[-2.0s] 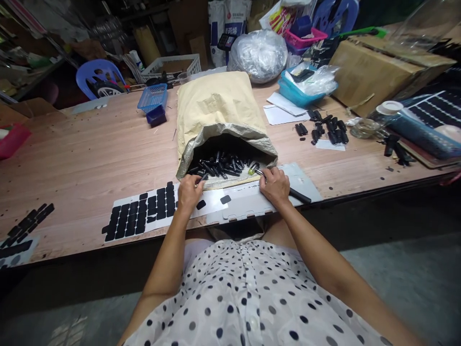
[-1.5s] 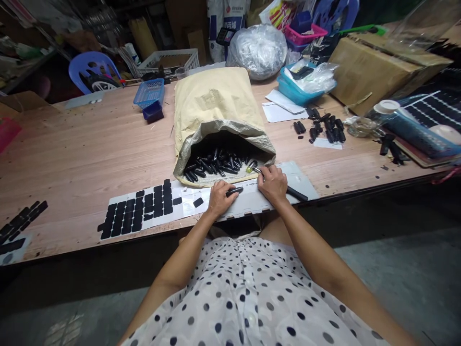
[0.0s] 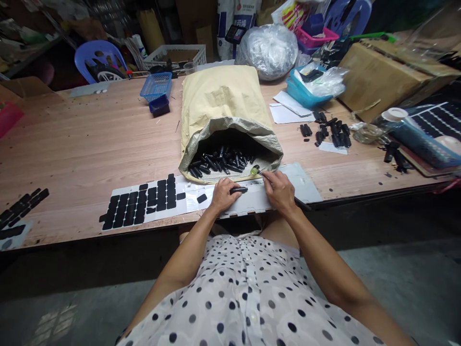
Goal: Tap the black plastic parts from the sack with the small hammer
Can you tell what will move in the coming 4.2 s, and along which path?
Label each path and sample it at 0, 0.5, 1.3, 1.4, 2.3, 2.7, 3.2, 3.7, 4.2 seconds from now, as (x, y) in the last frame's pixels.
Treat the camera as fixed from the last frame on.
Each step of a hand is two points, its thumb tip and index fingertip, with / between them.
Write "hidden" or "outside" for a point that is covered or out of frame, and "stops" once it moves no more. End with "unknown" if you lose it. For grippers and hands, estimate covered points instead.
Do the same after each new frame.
small hammer with yellow tip and black handle: (255, 171) (258, 171) (258, 169) (258, 170) (258, 170) (259, 170) (264, 168) (253, 182) (250, 188)
black plastic part: (239, 190) (240, 189) (231, 227) hidden hidden hidden hidden hidden hidden
black plastic part: hidden hidden hidden hidden (238, 185) (242, 195) (239, 191) stops
left hand: (239, 192)/(241, 188) (236, 189)/(239, 191) (234, 230)/(236, 227) (237, 235)/(239, 233) (237, 187)/(236, 186) (243, 197)/(242, 190) (238, 194)/(240, 191) stops
right hand: (265, 179)/(259, 174) (265, 178)/(263, 174) (265, 177)/(263, 173) (265, 178)/(263, 173) (265, 178)/(263, 174) (265, 178)/(263, 174) (271, 178)/(266, 171) (261, 192)/(254, 185) (259, 196)/(252, 190)

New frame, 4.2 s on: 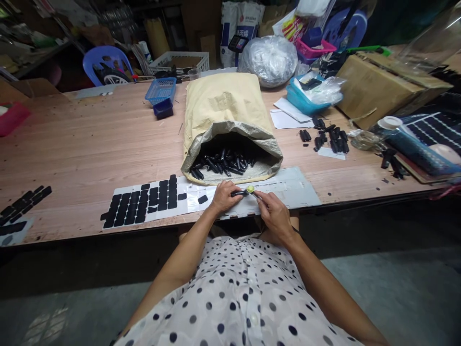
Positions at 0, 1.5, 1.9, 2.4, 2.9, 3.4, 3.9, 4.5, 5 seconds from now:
small hammer with yellow tip and black handle: (250, 190) (258, 172) (259, 172) (258, 172) (256, 171) (258, 171) (257, 174) (247, 187) (251, 175)
black plastic part: (240, 193) (252, 239) hidden hidden hidden hidden hidden hidden hidden
black plastic part: hidden hidden hidden hidden (219, 173) (239, 193) stops
left hand: (241, 196)/(242, 192) (250, 241)/(252, 240) (236, 233)/(237, 228) (215, 172)/(216, 176) (221, 178)/(220, 177) (235, 195)/(237, 192) stops
right hand: (259, 199)/(252, 192) (265, 179)/(264, 175) (266, 179)/(264, 175) (266, 179)/(264, 176) (264, 179)/(263, 175) (264, 179)/(263, 175) (264, 183)/(258, 176) (255, 195)/(247, 188) (260, 184)/(254, 178)

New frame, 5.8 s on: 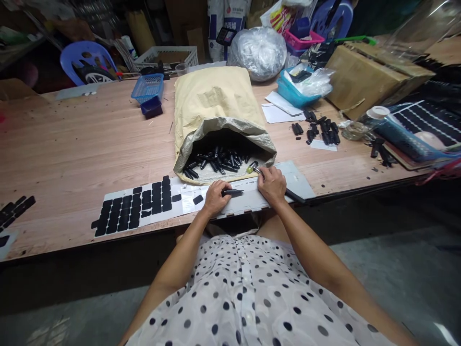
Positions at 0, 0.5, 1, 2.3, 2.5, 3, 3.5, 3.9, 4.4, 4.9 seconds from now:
small hammer with yellow tip and black handle: (253, 167) (252, 168) (252, 168) (251, 169) (251, 169) (251, 168) (253, 168) (247, 183) (240, 183) (253, 167)
black plastic part: (233, 192) (243, 234) hidden hidden hidden hidden hidden hidden hidden hidden
black plastic part: hidden hidden hidden (208, 180) (206, 181) (227, 188) (234, 191) stops
left hand: (226, 195)/(230, 192) (241, 237)/(240, 236) (225, 209)/(228, 208) (202, 173)/(209, 168) (201, 181)/(206, 175) (226, 190)/(228, 187) (235, 193)/(235, 189) stops
right hand: (260, 174)/(258, 170) (259, 175)/(258, 171) (260, 175)/(258, 171) (258, 175)/(256, 171) (258, 176)/(256, 172) (259, 175)/(256, 172) (261, 175)/(256, 171) (255, 193)/(247, 186) (249, 192)/(241, 185) (261, 174)/(257, 169)

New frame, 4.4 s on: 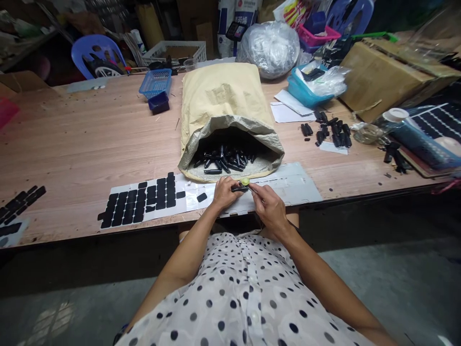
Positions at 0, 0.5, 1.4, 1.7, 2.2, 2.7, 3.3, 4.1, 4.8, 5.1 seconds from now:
small hammer with yellow tip and black handle: (245, 183) (259, 167) (257, 167) (257, 167) (257, 166) (256, 166) (253, 181) (242, 183) (257, 165) (257, 165)
black plastic part: (239, 188) (240, 191) (246, 230) hidden hidden hidden hidden hidden hidden hidden
black plastic part: (212, 172) (212, 172) (212, 172) (212, 172) (213, 172) (238, 190) (238, 190) (238, 189) (239, 195) (251, 223)
left hand: (240, 193)/(241, 189) (238, 194)/(241, 190) (244, 232)/(243, 231) (243, 240)/(246, 235) (210, 174)/(213, 172) (237, 193)/(238, 190) (237, 193)/(239, 189) (238, 193)/(240, 189) (234, 197)/(237, 194) (247, 227)/(250, 222)
right hand: (253, 192)/(246, 184) (267, 174)/(263, 169) (264, 174)/(263, 169) (264, 174)/(262, 169) (263, 174)/(261, 169) (264, 174)/(261, 169) (261, 192)/(253, 184) (252, 190)/(244, 184) (264, 172)/(262, 168) (264, 172)/(262, 168)

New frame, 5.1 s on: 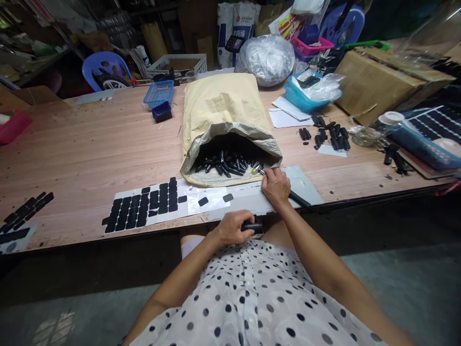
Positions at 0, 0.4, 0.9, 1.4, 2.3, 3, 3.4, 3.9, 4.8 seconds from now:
small hammer with yellow tip and black handle: (257, 169) (258, 169) (257, 169) (256, 169) (256, 170) (249, 185) (246, 190) (253, 174) (256, 174)
black plastic part: (252, 227) (235, 228) hidden hidden hidden hidden hidden hidden hidden
left hand: (249, 231)/(252, 226) (239, 234)/(239, 231) (243, 226)/(245, 226) (219, 175)/(216, 178) (238, 199)/(238, 194) (238, 197)/(238, 194) (237, 197)/(238, 194) (237, 194)/(238, 192) (242, 203)/(243, 200)
right hand: (265, 176)/(263, 172) (264, 176)/(262, 171) (265, 177)/(263, 173) (264, 177)/(262, 172) (264, 176)/(262, 173) (259, 194)/(252, 188) (255, 198)/(247, 192) (262, 182)/(257, 177) (263, 181)/(261, 177)

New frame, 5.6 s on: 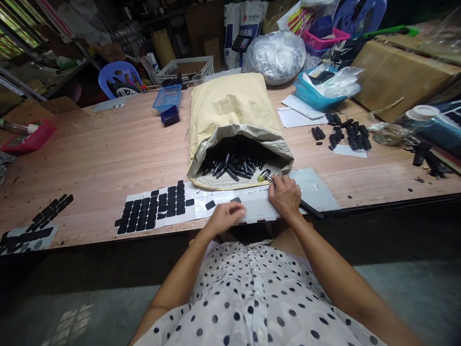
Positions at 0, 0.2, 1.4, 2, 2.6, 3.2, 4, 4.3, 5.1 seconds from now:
small hammer with yellow tip and black handle: (264, 176) (263, 176) (265, 178) (258, 189) (266, 171) stops
black plastic part: hidden hidden hidden hidden hidden hidden hidden (231, 174) (247, 196)
left hand: (242, 210)/(244, 211) (223, 174)/(223, 172) (248, 199)/(247, 195) (249, 199)/(248, 195) (245, 203)/(248, 197) (260, 234)/(263, 239) (236, 187)/(238, 190) (233, 177)/(230, 179) (246, 200)/(247, 196)
right hand: (271, 184)/(270, 179) (271, 184)/(269, 180) (273, 187)/(266, 181) (265, 199)/(258, 192) (275, 177)/(271, 173) stops

